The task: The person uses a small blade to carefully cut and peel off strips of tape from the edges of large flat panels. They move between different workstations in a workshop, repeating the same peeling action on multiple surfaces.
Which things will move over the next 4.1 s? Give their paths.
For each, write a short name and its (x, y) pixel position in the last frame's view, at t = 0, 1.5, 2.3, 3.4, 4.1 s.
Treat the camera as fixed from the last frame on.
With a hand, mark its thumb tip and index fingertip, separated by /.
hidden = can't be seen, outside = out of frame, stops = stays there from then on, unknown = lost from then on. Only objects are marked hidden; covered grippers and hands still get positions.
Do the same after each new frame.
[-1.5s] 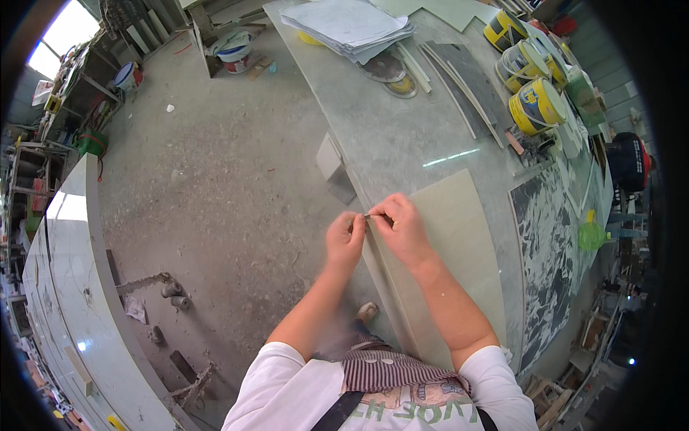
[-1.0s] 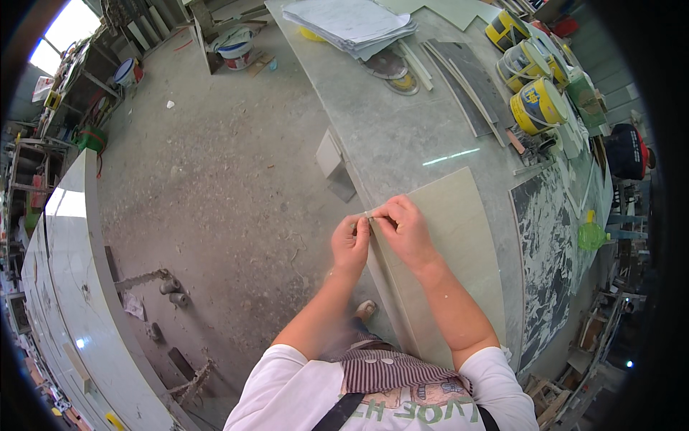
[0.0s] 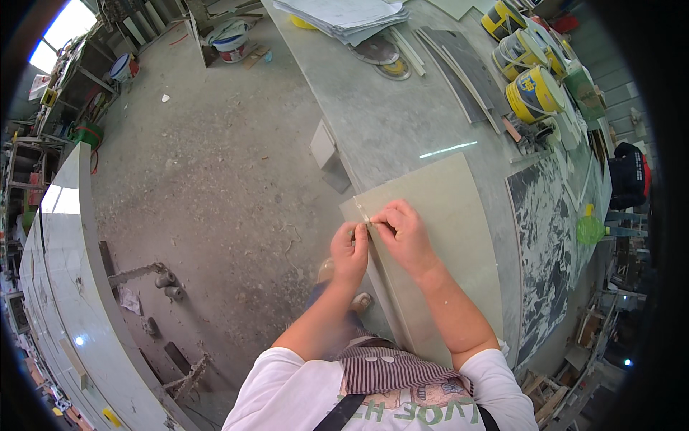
small thin metal blade: (369, 223) (392, 280) (407, 321) (415, 352) (425, 333)
thin beige tape strip: (361, 209) (384, 268) (402, 313) (403, 329) hidden
left hand: (362, 227)/(365, 233) (385, 283)/(386, 284) (398, 321)/(399, 325) (406, 334)/(397, 338) (254, 315)/(248, 313)
right hand: (380, 223)/(378, 221) (403, 282)/(403, 281) (416, 323)/(417, 323) (425, 360)/(425, 355) (438, 339)/(439, 332)

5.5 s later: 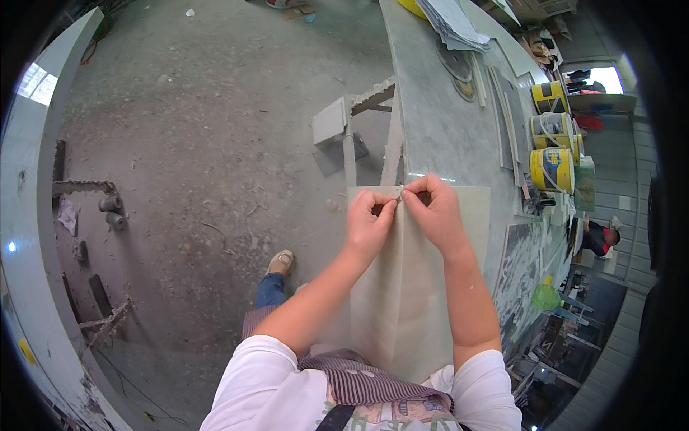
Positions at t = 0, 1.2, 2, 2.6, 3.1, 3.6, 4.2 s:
small thin metal blade: (399, 198) (391, 326) (378, 395) (382, 363) (388, 345) (382, 354) (378, 377)
thin beige tape strip: (401, 191) (387, 321) (373, 388) hidden hidden hidden hidden
left hand: (391, 201)/(390, 201) (384, 322)/(381, 323) (369, 390)/(370, 388) (375, 366)/(374, 358) (381, 344)/(378, 343) (375, 353)/(373, 354) (372, 375)/(370, 376)
right hand: (405, 191)/(409, 192) (396, 331)/(402, 333) (381, 402)/(385, 404) (392, 367)/(396, 364) (396, 349)/(397, 349) (391, 357)/(391, 358) (387, 381)/(388, 383)

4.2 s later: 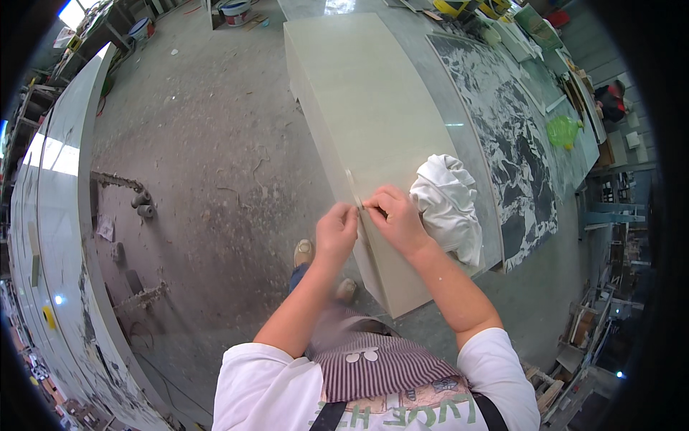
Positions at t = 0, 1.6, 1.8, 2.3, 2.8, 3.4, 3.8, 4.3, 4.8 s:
small thin metal blade: (361, 207) (401, 324) (406, 320) (426, 291) (423, 290) (363, 222) (374, 225) (389, 272) (393, 307)
thin beige tape strip: (353, 189) (364, 242) (364, 242) (364, 242) (319, 238) hidden hidden hidden hidden
thin beige tape strip: hidden hidden hidden hidden hidden hidden (377, 241) (386, 274) (385, 305)
left hand: (354, 209)/(355, 216) (392, 326)/(388, 325) (398, 322)/(392, 318) (374, 190)/(346, 183) (264, 194)/(261, 199) (355, 222)/(352, 213) (372, 230)/(370, 224) (385, 275)/(383, 270) (383, 309)/(383, 305)
right hand: (372, 207)/(373, 206) (409, 323)/(411, 321) (414, 321)/(414, 317) (428, 305)/(430, 303) (424, 304)/(426, 302) (375, 229)/(383, 229) (379, 227)/(386, 228) (394, 277)/(405, 280) (403, 314)/(409, 316)

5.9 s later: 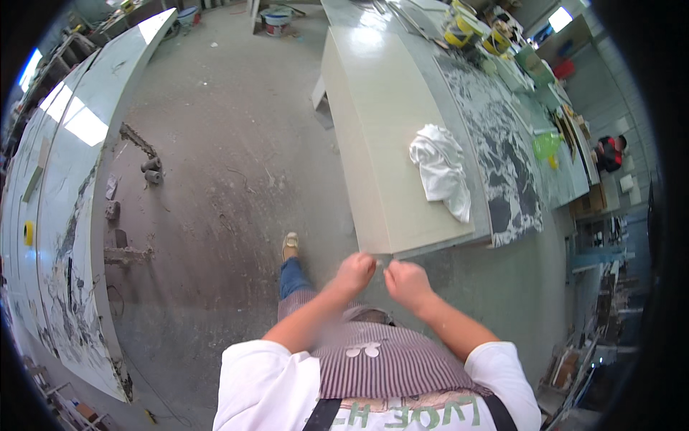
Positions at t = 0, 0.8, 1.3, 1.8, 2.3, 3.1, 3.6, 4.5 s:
small thin metal blade: (382, 266) (277, 346) (205, 424) outside outside (65, 361) (49, 354) hidden
left hand: (371, 264)/(373, 263) (279, 353)/(277, 346) outside outside (127, 429)/(124, 429) (77, 395)/(76, 394) (111, 393)/(113, 392) (53, 359)/(55, 360)
right hand: (386, 268)/(394, 270) (278, 352)/(279, 349) (201, 419)/(198, 417) (154, 426)/(154, 426) (121, 430)/(125, 428) (66, 360)/(66, 357) (48, 351)/(49, 349) (31, 308)/(33, 307)

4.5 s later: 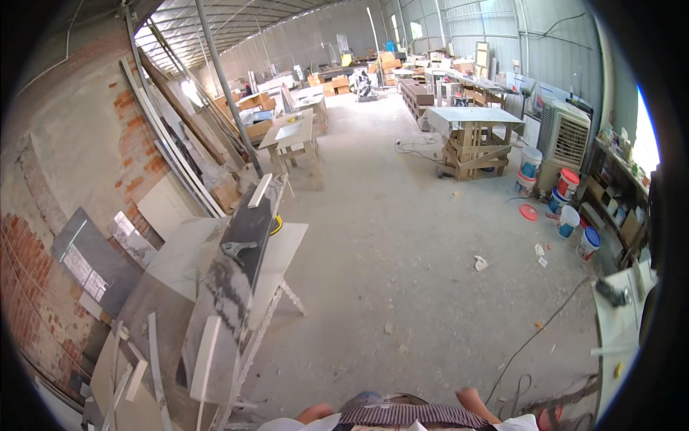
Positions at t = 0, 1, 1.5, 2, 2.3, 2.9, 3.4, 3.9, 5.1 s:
small thin metal blade: hidden hidden (388, 169) (360, 142) (348, 131) (341, 119) (311, 115) (304, 117) hidden
left hand: (328, 412)/(325, 414) (344, 247)/(342, 250) (337, 225)/(335, 227) (336, 158)/(336, 162) (326, 152)/(326, 155) (299, 124)/(299, 126) (299, 127)/(298, 128) (301, 126)/(301, 126) (304, 117)/(304, 119)
right hand: (449, 393)/(450, 394) (430, 238)/(432, 241) (394, 173)/(397, 176) (388, 166)/(392, 169) (352, 133)/(354, 136) (344, 121)/(345, 122) (314, 116)/(315, 118) (305, 119)/(305, 121) (302, 118)/(302, 119)

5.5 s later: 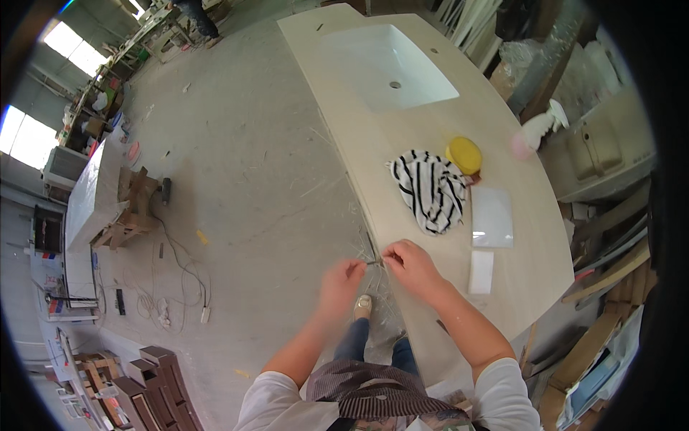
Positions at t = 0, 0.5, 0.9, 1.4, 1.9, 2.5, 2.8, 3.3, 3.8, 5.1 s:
small thin metal blade: (375, 262) (346, 148) (336, 125) (336, 128) (343, 149) (361, 192) (369, 215) (380, 247) (389, 273) (413, 343)
thin beige tape strip: hidden hidden hidden hidden (341, 144) (356, 170) (357, 179) (367, 205) (364, 200) hidden
left hand: (362, 266)/(360, 267) (336, 151)/(338, 156) (329, 125)/(328, 131) (331, 130)/(330, 136) (339, 151)/(339, 156) (356, 195)/(355, 199) (363, 217)/(362, 220) (373, 250)/(372, 254) (382, 277)/(380, 280) (408, 346)/(405, 347)
right hand: (388, 259)/(387, 255) (354, 145)/(355, 143) (343, 121)/(344, 120) (342, 126)/(343, 126) (352, 146)/(352, 146) (370, 191)/(370, 189) (377, 213)/(377, 211) (389, 245)/(388, 242) (398, 274)/(398, 271) (423, 347)/(422, 344)

